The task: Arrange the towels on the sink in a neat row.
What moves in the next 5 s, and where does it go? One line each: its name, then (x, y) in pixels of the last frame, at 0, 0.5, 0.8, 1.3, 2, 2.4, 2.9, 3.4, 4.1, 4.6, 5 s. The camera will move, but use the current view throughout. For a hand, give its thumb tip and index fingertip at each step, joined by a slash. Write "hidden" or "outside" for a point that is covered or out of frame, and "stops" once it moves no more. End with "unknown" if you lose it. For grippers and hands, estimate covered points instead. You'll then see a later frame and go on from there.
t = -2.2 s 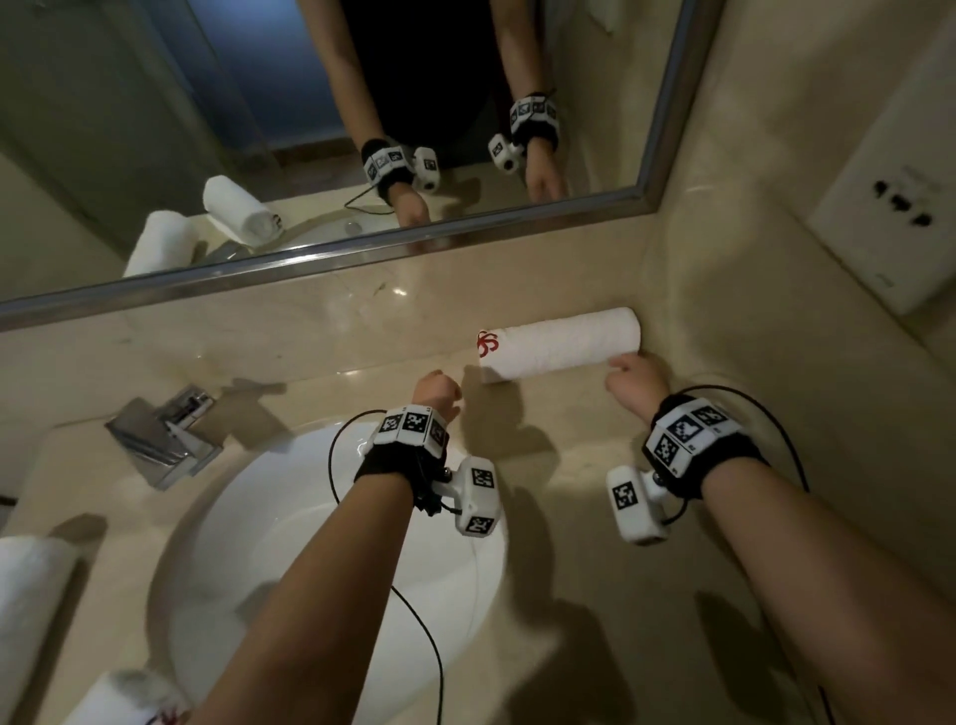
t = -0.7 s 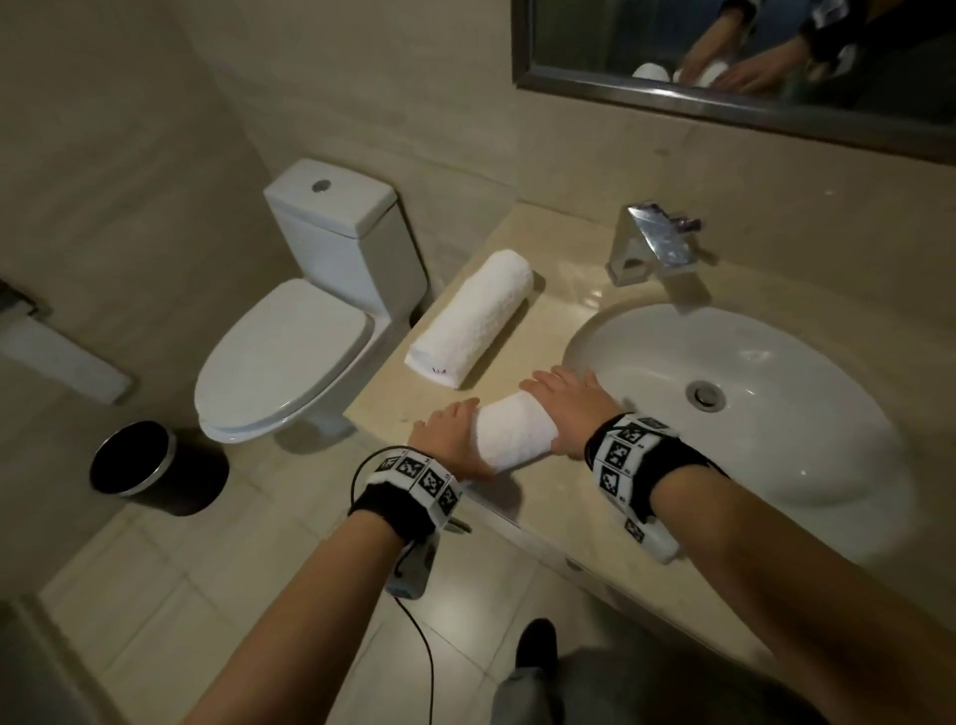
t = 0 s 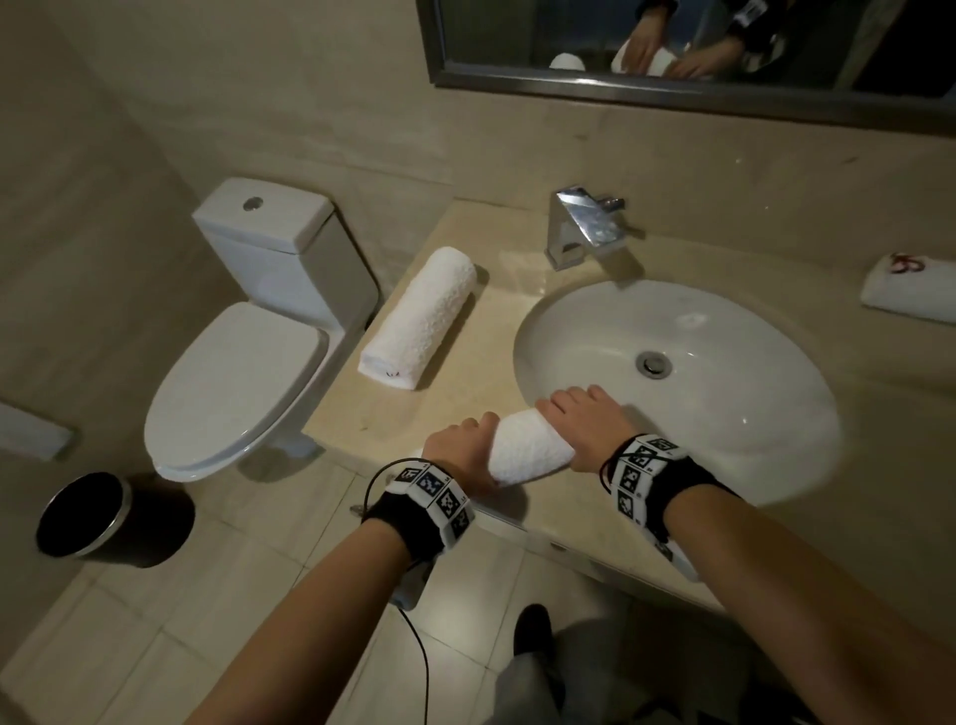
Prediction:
rolled white towel with red logo: (526, 445) (694, 496) (807, 530) outside outside outside outside outside outside outside outside
left hand: (513, 478)/(495, 425) (668, 528)/(653, 456) (770, 559)/(753, 483) (928, 580)/(909, 500) outside outside (867, 363)/(853, 348) outside outside outside (942, 363)/outside
right hand: (593, 493)/(561, 436) (742, 515)/(711, 452) (851, 552)/(819, 480) outside outside outside outside outside outside outside outside

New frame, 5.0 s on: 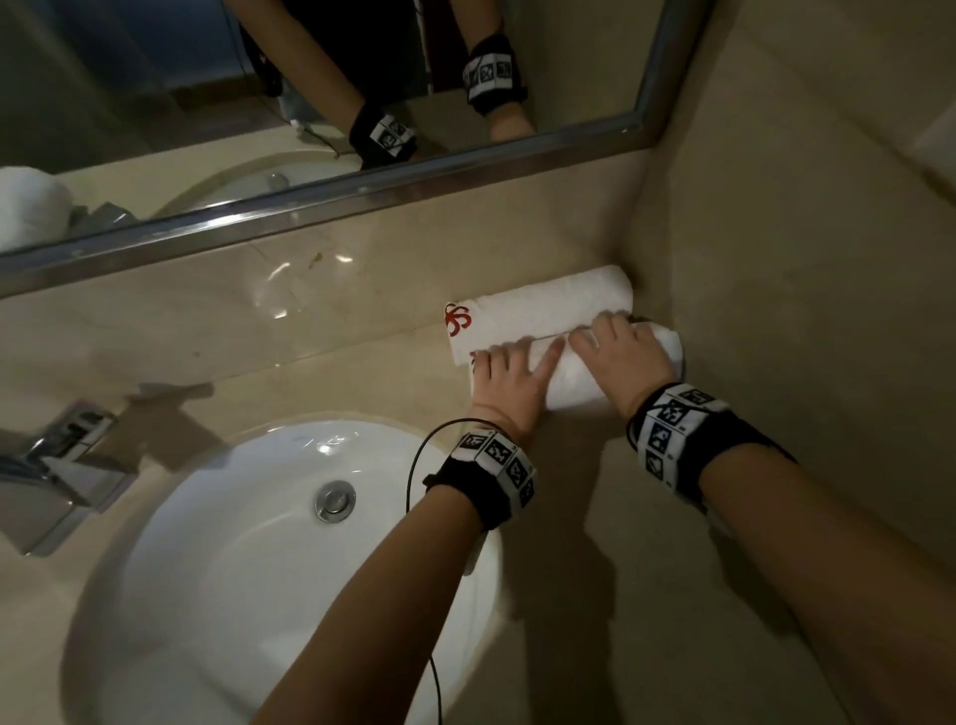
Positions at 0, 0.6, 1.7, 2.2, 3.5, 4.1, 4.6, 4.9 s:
rolled white towel with red logo: (577, 369) (565, 365) (563, 350) (558, 338) stops
left hand: (535, 398)/(547, 344) (510, 392)/(455, 357) (500, 399)/(453, 356) (467, 476)/(418, 421) outside outside outside outside
right hand: (608, 391)/(591, 355) (619, 402)/(595, 353) (624, 402)/(596, 356) (586, 476)/(563, 457) outside outside outside outside

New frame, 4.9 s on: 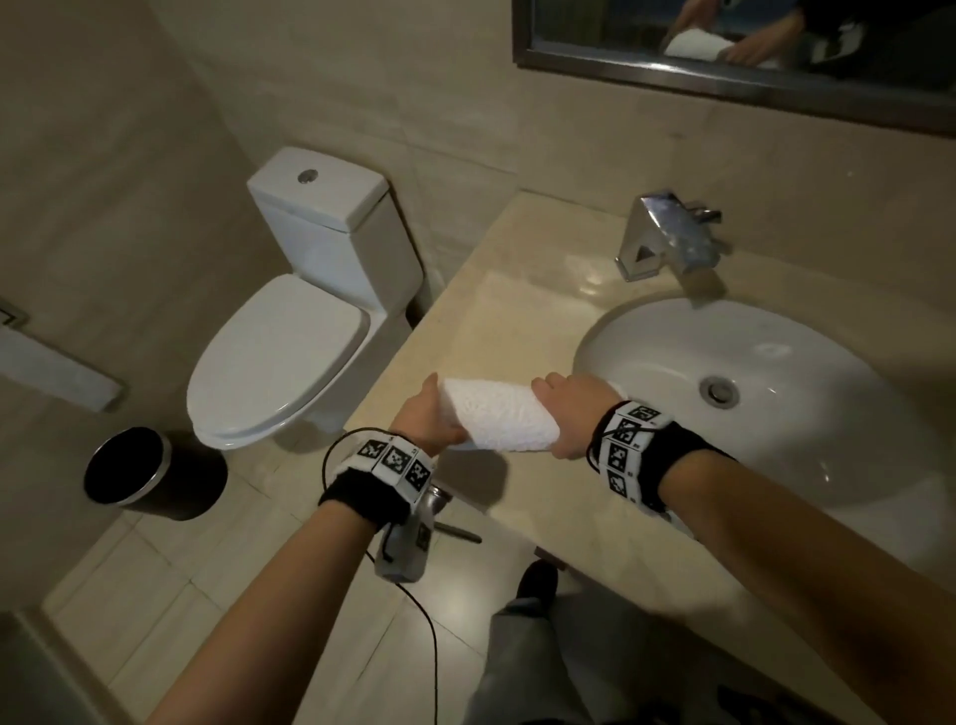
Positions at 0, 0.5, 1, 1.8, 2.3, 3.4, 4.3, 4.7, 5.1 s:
plain rolled white towel: (520, 414) (606, 519) (763, 633) outside outside outside outside outside outside
left hand: (467, 435)/(441, 376) (533, 516)/(530, 453) (641, 590)/(634, 519) (795, 622)/(802, 540) (909, 606)/(935, 537) outside outside outside outside
right hand: (552, 444)/(536, 392) (608, 494)/(589, 454) (747, 629)/(722, 565) (911, 654)/(906, 590) outside outside outside outside outside

